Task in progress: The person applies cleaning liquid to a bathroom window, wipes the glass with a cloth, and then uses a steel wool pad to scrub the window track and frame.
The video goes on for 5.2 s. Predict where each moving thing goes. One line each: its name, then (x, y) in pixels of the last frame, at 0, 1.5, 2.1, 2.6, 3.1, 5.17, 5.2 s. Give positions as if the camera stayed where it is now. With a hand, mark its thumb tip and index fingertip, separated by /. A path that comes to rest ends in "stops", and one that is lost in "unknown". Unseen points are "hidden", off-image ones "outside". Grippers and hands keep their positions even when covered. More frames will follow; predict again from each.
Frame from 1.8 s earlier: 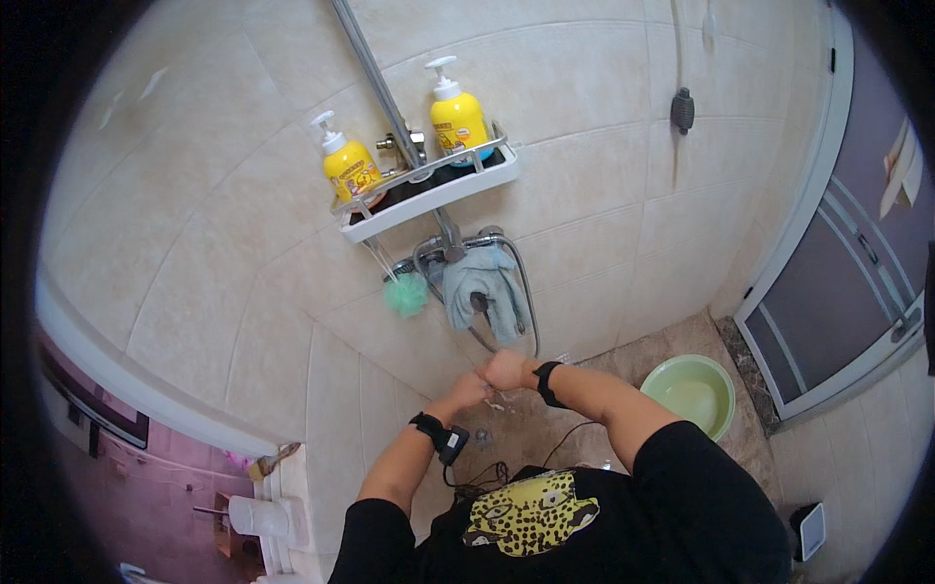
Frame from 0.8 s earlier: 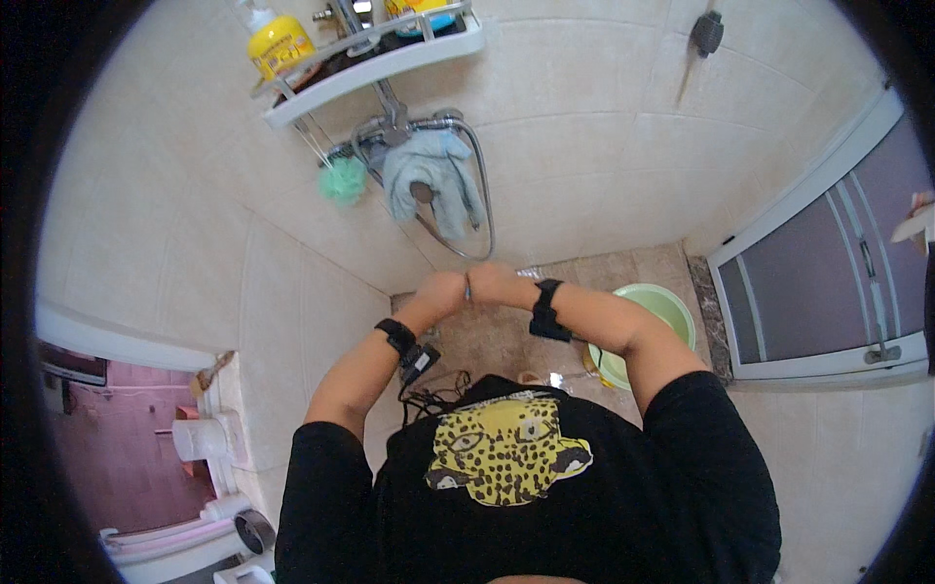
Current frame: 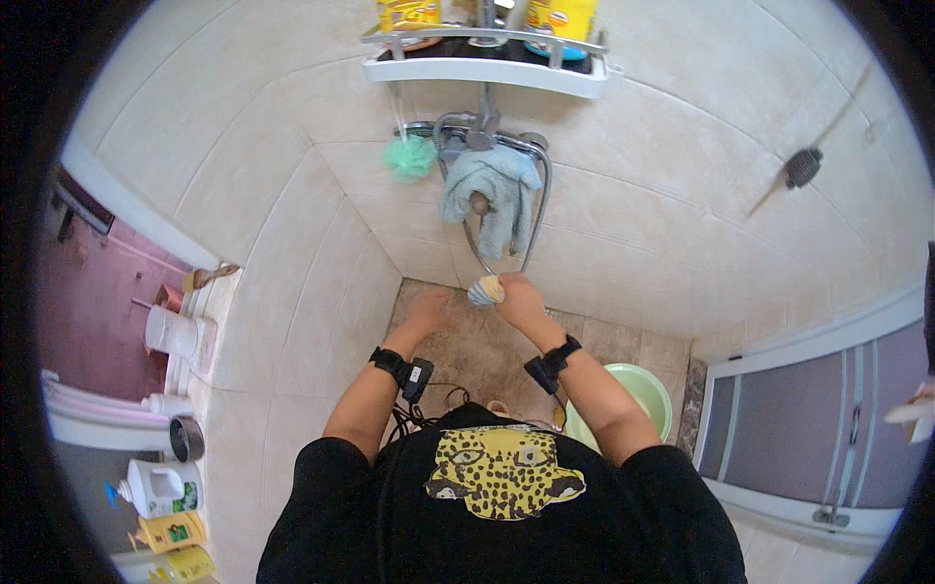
blue striped and yellow cleaning cloth: (485, 291) (319, 331) (284, 315) (369, 241) (354, 179) (397, 110) (397, 110)
clear plastic jar of white powder: (172, 331) (172, 331) (172, 331) (172, 331) (172, 331) (170, 304) (169, 309)
left hand: (451, 319)/(447, 297) (269, 361)/(271, 341) (280, 303)/(286, 295) (343, 220)/(360, 210) (356, 146)/(371, 148) (250, 387)/(256, 384) (250, 383)/(257, 380)
right hand: (500, 300)/(500, 283) (299, 298)/(303, 294) (299, 277)/(306, 271) (385, 204)/(391, 209) (376, 180)/(376, 179) (181, 341)/(171, 265) (184, 341)/(173, 263)

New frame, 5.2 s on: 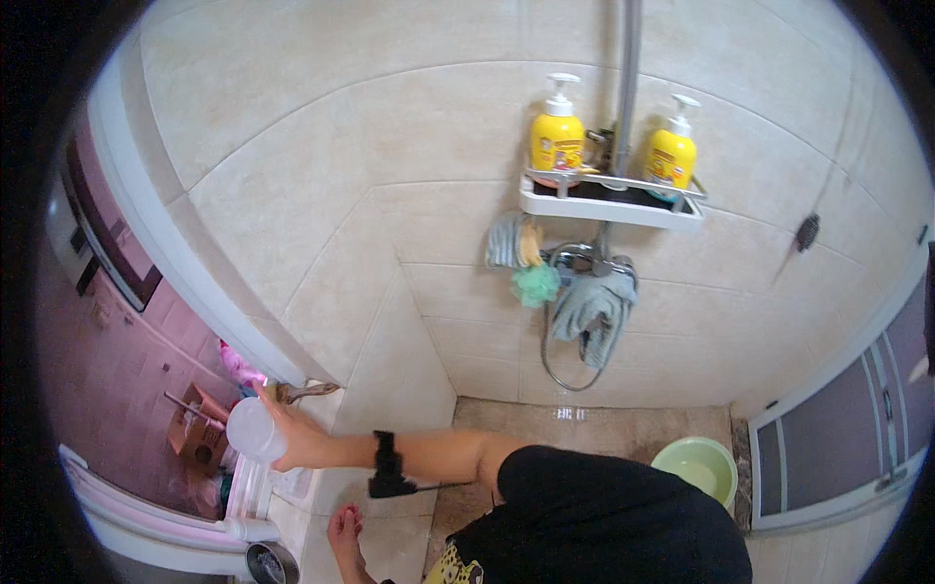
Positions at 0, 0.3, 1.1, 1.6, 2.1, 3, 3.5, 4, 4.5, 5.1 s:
clear plastic jar of white powder: (260, 432) (408, 241) (619, 135) (629, 173) (629, 173) (629, 173) hidden hidden hidden hidden
small white bottle: (250, 530) (250, 530) (250, 530) (250, 530) (250, 530) (238, 528) (252, 442) (248, 462) (264, 464) (254, 460)
round dark metal bowl: (270, 564) (270, 564) (270, 564) (270, 564) (267, 569) outside (276, 577) (269, 551) (265, 541) (265, 541)
steel wool pad: (266, 569) (266, 569) (266, 569) (266, 569) (267, 571) outside (279, 574) (272, 550) (270, 537) (270, 537)
left hand: (347, 511)/(352, 508) (373, 475)/(377, 469) (401, 449)/(405, 446) (357, 488)/(349, 479) outside outside outside (273, 568)/(273, 562) (271, 564)/(272, 565) (291, 572)/(280, 576)
right hand: (279, 469)/(261, 380) (407, 294)/(470, 162) (626, 135)/(682, 105) (370, 443)/(358, 425) (299, 570)/(289, 563) (259, 535)/(232, 506) (266, 451)/(259, 420) (278, 473)/(258, 446) (306, 473)/(273, 443) (307, 483)/(277, 447)

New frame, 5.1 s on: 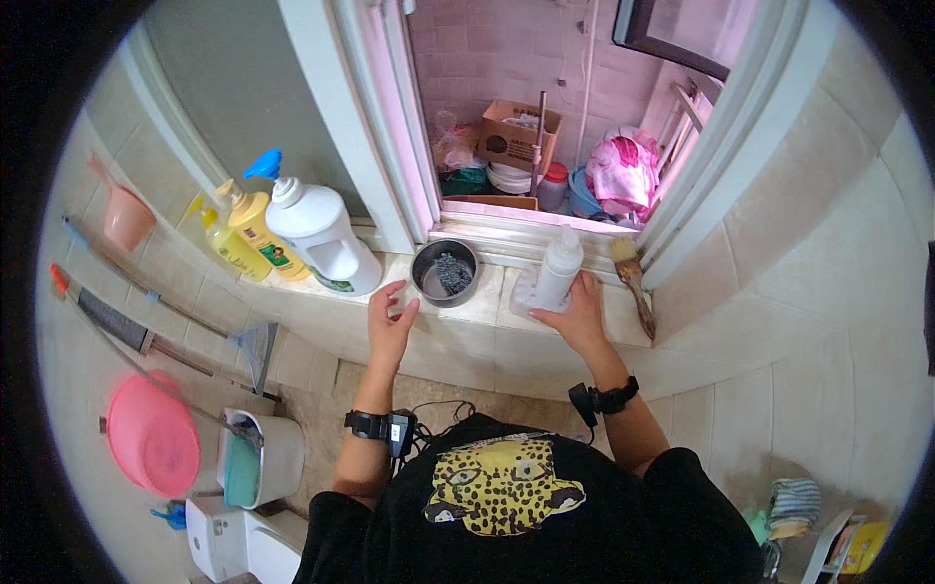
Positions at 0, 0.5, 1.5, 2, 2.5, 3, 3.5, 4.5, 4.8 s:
small white bottle: (560, 270) (560, 279) (464, 266) stops
round dark metal bowl: (446, 273) (437, 273) (409, 279) stops
steel wool pad: (451, 272) (440, 272) (415, 277) (407, 282) stops
soap box with pink flower: (532, 295) (532, 295) (476, 288) (483, 286) stops
wooden paintbrush: (634, 285) (634, 285) (634, 285) (634, 285) (634, 285) (634, 285) (634, 285) (589, 320) (570, 299)
white-framed glass window sash: hidden hidden hidden hidden (408, 3) outside (527, 70) (547, 70) (547, 70)
left hand: (416, 301)/(405, 286) (432, 300)/(425, 292) (427, 304)/(414, 288) (389, 234)/(384, 225) (401, 243)/(395, 236) (438, 231)/(436, 226) (457, 245)/(459, 240) (476, 287)/(477, 280) (477, 298)/(478, 288)
right hand: (535, 314)/(566, 269) (532, 315)/(561, 277) (496, 285)/(504, 232) (408, 34)/(409, 35) (468, 43)/(476, 47) (618, 107)/(617, 62) (655, 120)/(670, 85) (608, 335)/(606, 317) (596, 316)/(589, 298)

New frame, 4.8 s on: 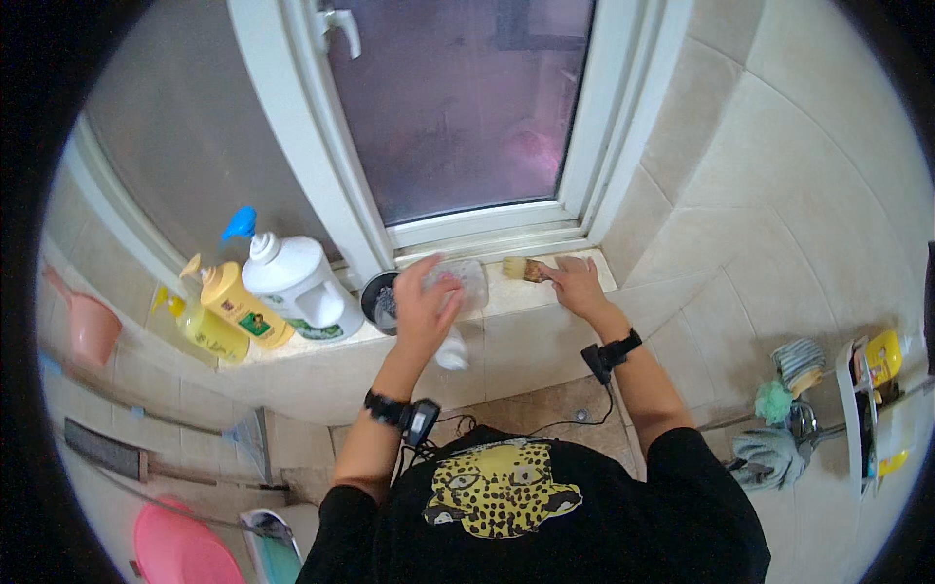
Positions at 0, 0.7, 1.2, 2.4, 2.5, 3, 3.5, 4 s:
small white bottle: (451, 350) (451, 350) (451, 350) (508, 423) (491, 426) (646, 385) hidden hidden
left hand: (457, 297)/(455, 288) (322, 389)/(317, 386) (460, 487)/(456, 480) outside outside (485, 492)/(483, 483) (605, 400)/(610, 375) (896, 394)/(901, 306)
right hand: (555, 283)/(543, 271) (585, 296)/(584, 280) (562, 441)/(564, 425) (520, 441)/(528, 443) (504, 443)/(502, 449) (617, 407)/(625, 374) unknown

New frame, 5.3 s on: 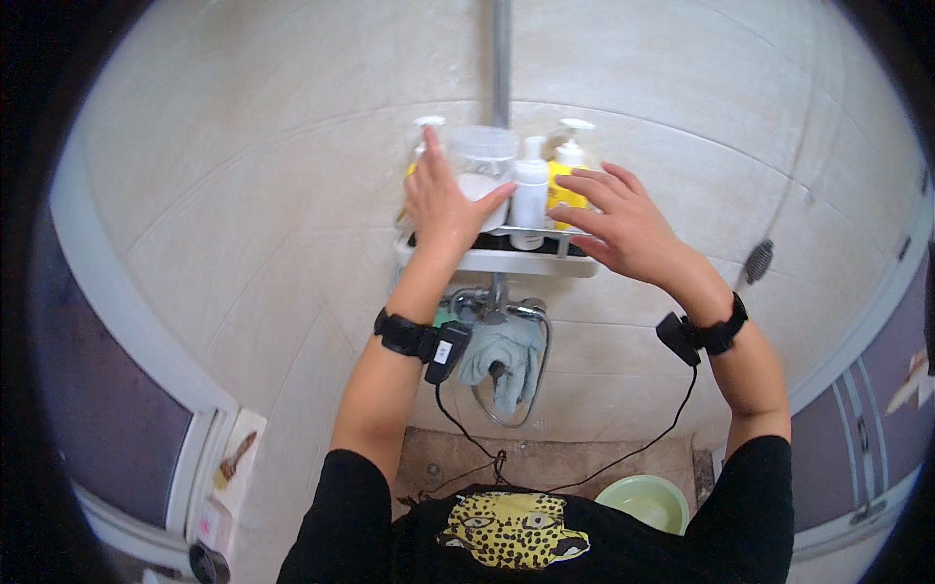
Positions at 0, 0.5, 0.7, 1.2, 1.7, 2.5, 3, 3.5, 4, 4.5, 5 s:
clear plastic jar of white powder: (482, 175) (531, 196) (531, 196) (531, 196) (531, 196) (531, 196) (531, 196) (531, 196) (531, 196) (531, 196) hidden
left hand: (504, 190)/(423, 132) (549, 222)/(477, 158) (490, 244)/(422, 194) (278, 518)/(267, 515) outside outside outside (222, 565)/(221, 563) (268, 515)/(267, 511) (244, 560)/(242, 559) outside
right hand: (583, 240)/(558, 213) (564, 209)/(555, 178) (586, 211)/(578, 174) (386, 443)/(376, 434) unknown

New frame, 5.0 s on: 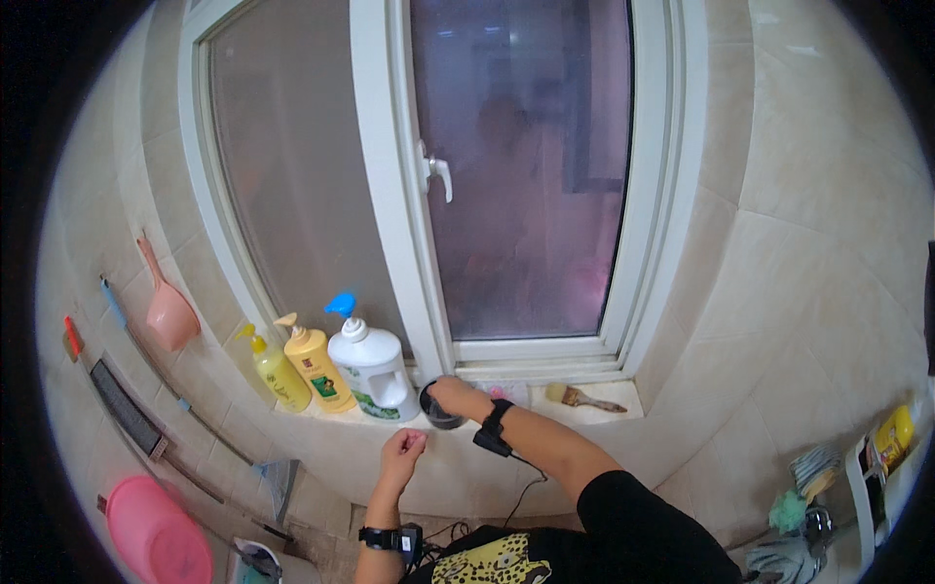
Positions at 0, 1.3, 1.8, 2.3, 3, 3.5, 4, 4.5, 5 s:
steel wool pad: hidden (544, 165) hidden hidden (408, 46) outside outside outside hidden
left hand: (424, 439)/(424, 440) (491, 388)/(488, 386) (506, 401)/(504, 398) (500, 376)/(498, 377) (459, 342)/(457, 341) (467, 312)/(464, 311) (439, 131)/(436, 124) (442, 132)/(436, 127) (382, 143)/(383, 140)
right hand: (441, 400)/(434, 397) (550, 161)/(537, 140) (532, 246)/(506, 236) (487, 162)/(456, 151) (448, 41)/(428, 22) outside outside outside (544, 8)/outside

